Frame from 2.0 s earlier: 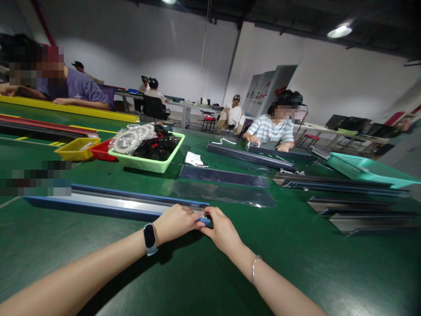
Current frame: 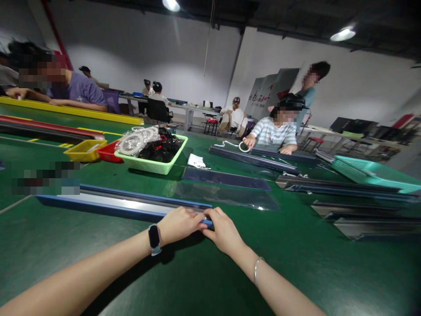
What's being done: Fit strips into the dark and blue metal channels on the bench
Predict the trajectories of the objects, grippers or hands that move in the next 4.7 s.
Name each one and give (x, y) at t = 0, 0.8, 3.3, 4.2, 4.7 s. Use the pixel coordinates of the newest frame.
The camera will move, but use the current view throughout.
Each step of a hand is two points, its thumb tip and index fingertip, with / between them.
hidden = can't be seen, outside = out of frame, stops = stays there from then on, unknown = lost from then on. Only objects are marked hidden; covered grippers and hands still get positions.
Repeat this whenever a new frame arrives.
blue metal channel: (129, 205) (129, 204) (124, 210) (150, 215) (163, 212)
left hand: (204, 227)/(201, 219) (204, 226)/(203, 220) (198, 233)/(193, 230) (188, 235)/(193, 225) (202, 230)/(204, 224)

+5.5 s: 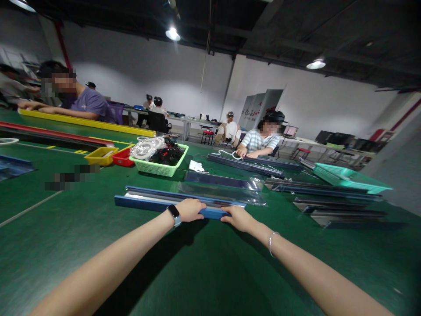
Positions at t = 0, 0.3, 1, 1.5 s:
blue metal channel: (182, 204) (189, 205) (198, 207) (202, 208)
left hand: (204, 218)/(205, 212) (204, 218)/(205, 212) (215, 219)/(213, 215) (219, 220)/(215, 217)
right hand: (221, 219)/(218, 214) (230, 220)/(227, 216) (233, 224)/(233, 216) (222, 222)/(216, 216)

